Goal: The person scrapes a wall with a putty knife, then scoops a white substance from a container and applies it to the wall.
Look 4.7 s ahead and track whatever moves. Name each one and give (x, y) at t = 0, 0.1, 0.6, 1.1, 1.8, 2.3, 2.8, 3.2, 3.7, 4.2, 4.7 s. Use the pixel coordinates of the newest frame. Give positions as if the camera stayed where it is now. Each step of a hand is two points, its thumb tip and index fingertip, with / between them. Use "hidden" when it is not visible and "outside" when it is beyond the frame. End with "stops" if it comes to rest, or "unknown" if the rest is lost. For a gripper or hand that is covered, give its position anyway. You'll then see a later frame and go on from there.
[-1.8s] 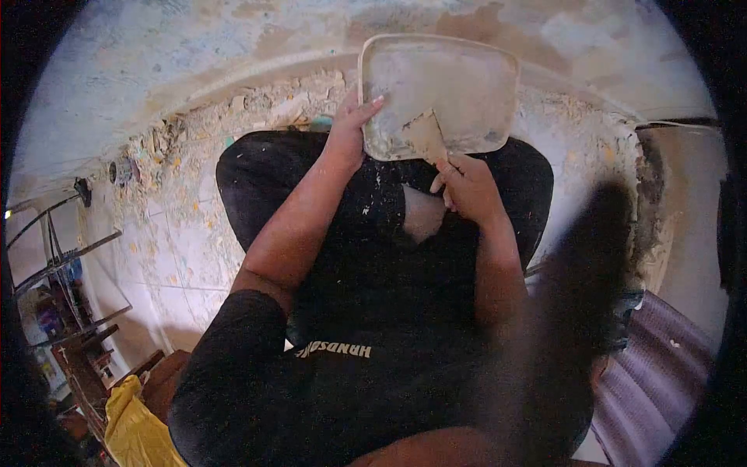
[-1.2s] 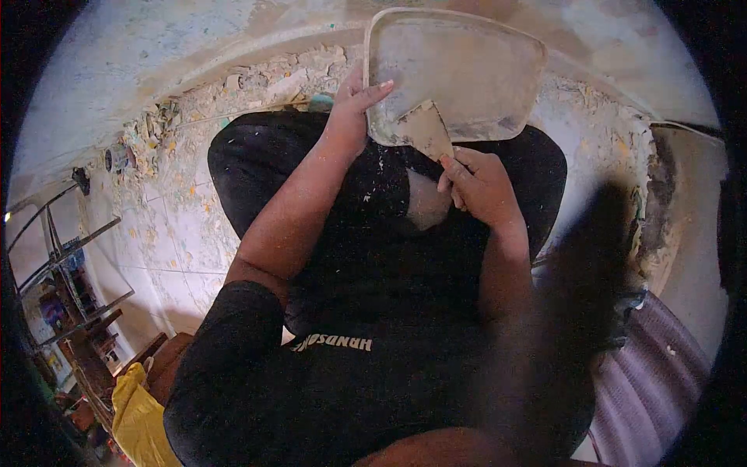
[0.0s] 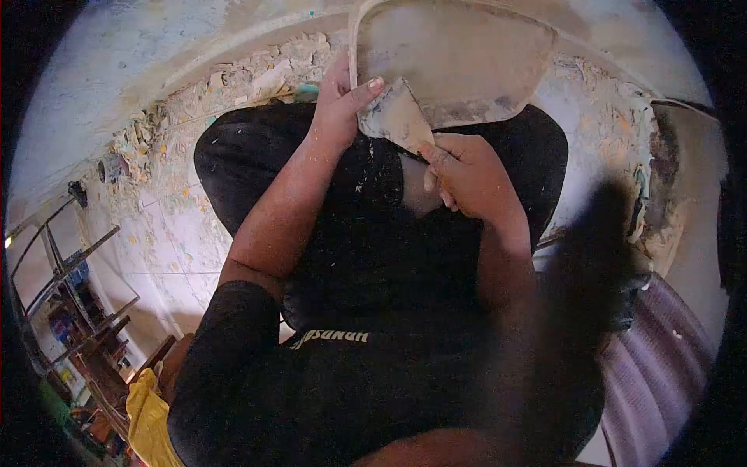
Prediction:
clear plastic container: (451, 64) (451, 63) (450, 65) (453, 67) (415, 60) (392, 54) (379, 40) (381, 44) (379, 46) stops
putty knife with wooden handle: (410, 126) (410, 124) (416, 121) (409, 124) (420, 112) outside hidden hidden hidden hidden hidden
left hand: (386, 81)/(376, 48) (381, 79)/(375, 46) (383, 81)/(373, 47) (387, 87)/(377, 45) (342, 57)/(359, 50) (327, 60)/(341, 43) (304, 62)/(323, 47) stops
right hand: (426, 146)/(430, 174) (424, 145)/(426, 169) (431, 139)/(432, 166) (429, 145)/(437, 176) (436, 121)/(422, 135) outside/(451, 5) unknown

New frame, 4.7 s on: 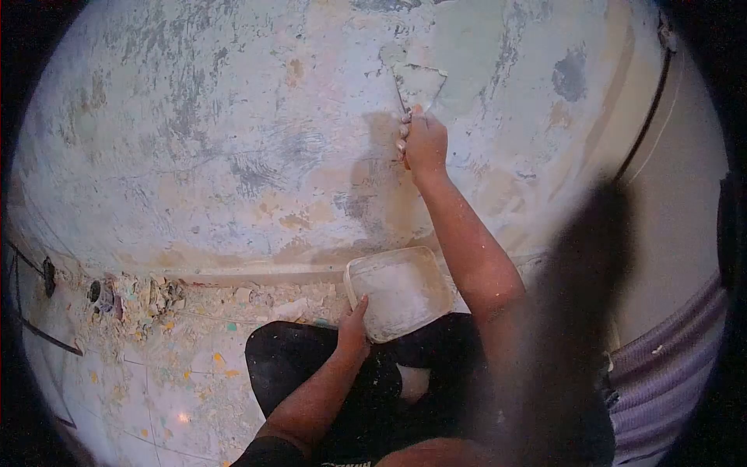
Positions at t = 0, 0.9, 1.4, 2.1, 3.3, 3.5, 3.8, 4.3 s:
putty knife with wooden handle: (418, 96) (418, 83) (422, 87) (418, 96) (388, 91) (388, 89) (393, 90) (431, 82)
right hand: (415, 106)/(404, 123) (417, 94)/(401, 110) (418, 95)/(404, 112) (414, 107)/(399, 125) (390, 100)/(384, 119) (392, 98)/(386, 118) (392, 99)/(387, 119) (429, 92)/(414, 110)

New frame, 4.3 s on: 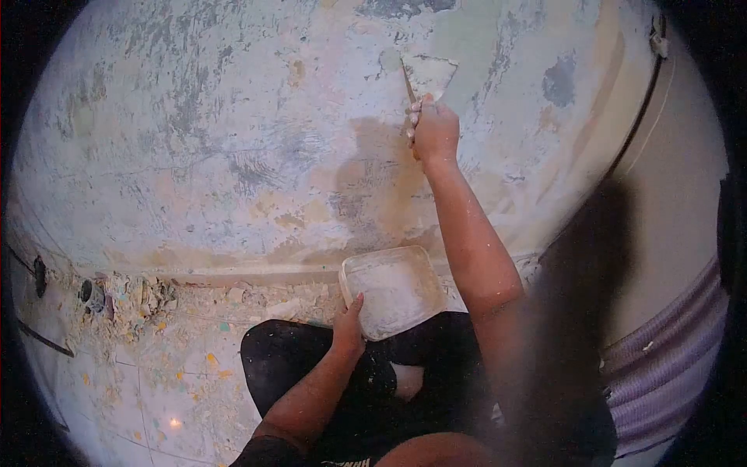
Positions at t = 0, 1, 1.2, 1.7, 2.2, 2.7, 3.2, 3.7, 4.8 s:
putty knife with wooden handle: (427, 86) (406, 94) (404, 93) (400, 97) (434, 90) (425, 88) stops
right hand: (425, 96)/(411, 113) (423, 113)/(417, 86) (421, 112)/(414, 86) (413, 116)/(413, 89) (433, 105)/(420, 112) (425, 94)/(421, 111) (424, 99)/(418, 113) (421, 94)/(412, 110) (423, 93)/(418, 112)

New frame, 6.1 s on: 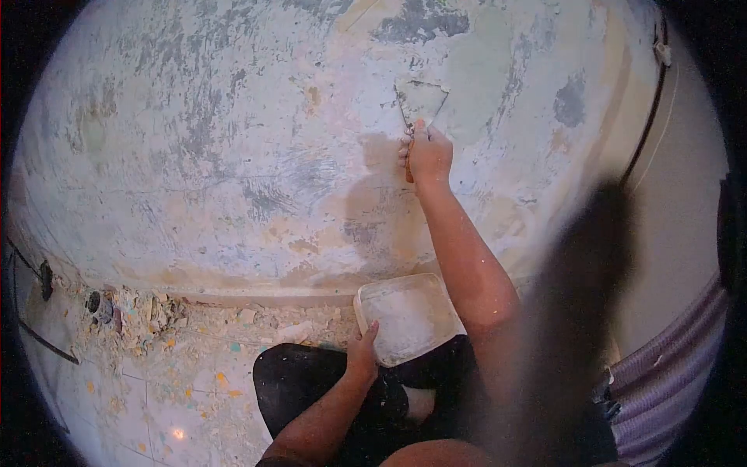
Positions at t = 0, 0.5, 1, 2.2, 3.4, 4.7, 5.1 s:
clear plastic container: (405, 318) (430, 323) (434, 306) (396, 315) (396, 326) hidden (398, 313)
putty knife with wooden handle: (418, 113) (512, 87) (508, 179) (399, 358) (406, 372) (453, 358) (444, 338)
left hand: (375, 323)/(372, 314) (398, 315)/(395, 313) (390, 304)/(397, 306) (360, 315)/(367, 314) (359, 319)/(370, 321) unknown
right hand: (418, 120)/(407, 133) (507, 77)/(488, 79) (505, 192)/(499, 215) (417, 366)/(409, 356) (425, 381)/(423, 377) (456, 358)/(450, 370) (449, 344)/(456, 352)

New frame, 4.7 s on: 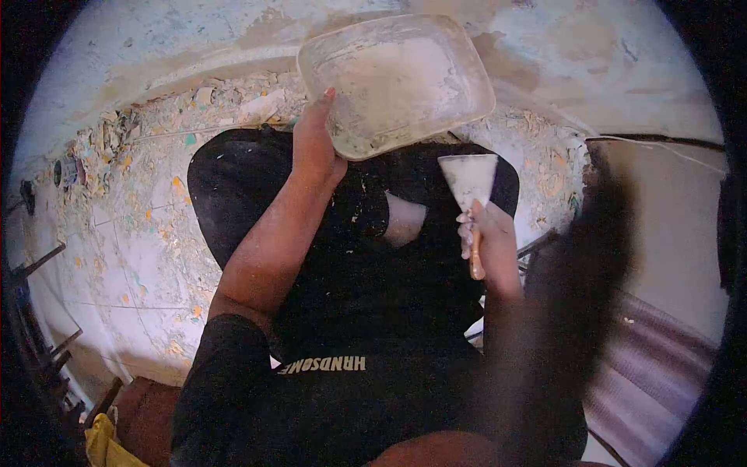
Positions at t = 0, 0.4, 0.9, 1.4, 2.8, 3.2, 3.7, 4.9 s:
clear plastic container: hidden (406, 96) (409, 101) (406, 100) (386, 93) (399, 94) (401, 96) (403, 98)
putty knife with wooden handle: (472, 196) (468, 158) (423, 159) (414, 165) (463, 83) hidden hidden hidden
right hand: (475, 198)/(460, 211) (473, 173)/(477, 187) (437, 176)/(445, 186) (431, 181)/(436, 187) (471, 115)/(456, 119) unknown

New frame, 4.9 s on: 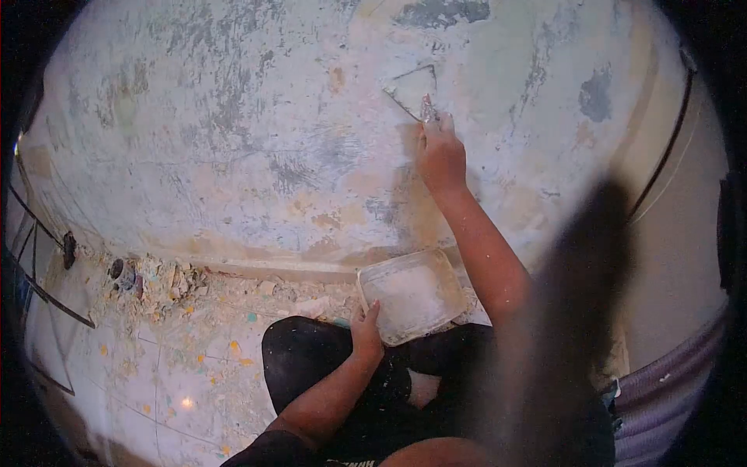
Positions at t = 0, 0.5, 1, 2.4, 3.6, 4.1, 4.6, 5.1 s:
putty knife with wooden handle: (419, 102) (430, 104) (455, 106) (442, 101) (432, 97) (449, 98) (438, 91) (457, 91)
right hand: (423, 129)/(429, 98) (429, 130)/(435, 109) (469, 124)/(470, 91) (464, 115)/(451, 83) (462, 115)/(441, 81) (489, 113)/(456, 78) (477, 103)/(440, 76) (491, 107)/(470, 80)

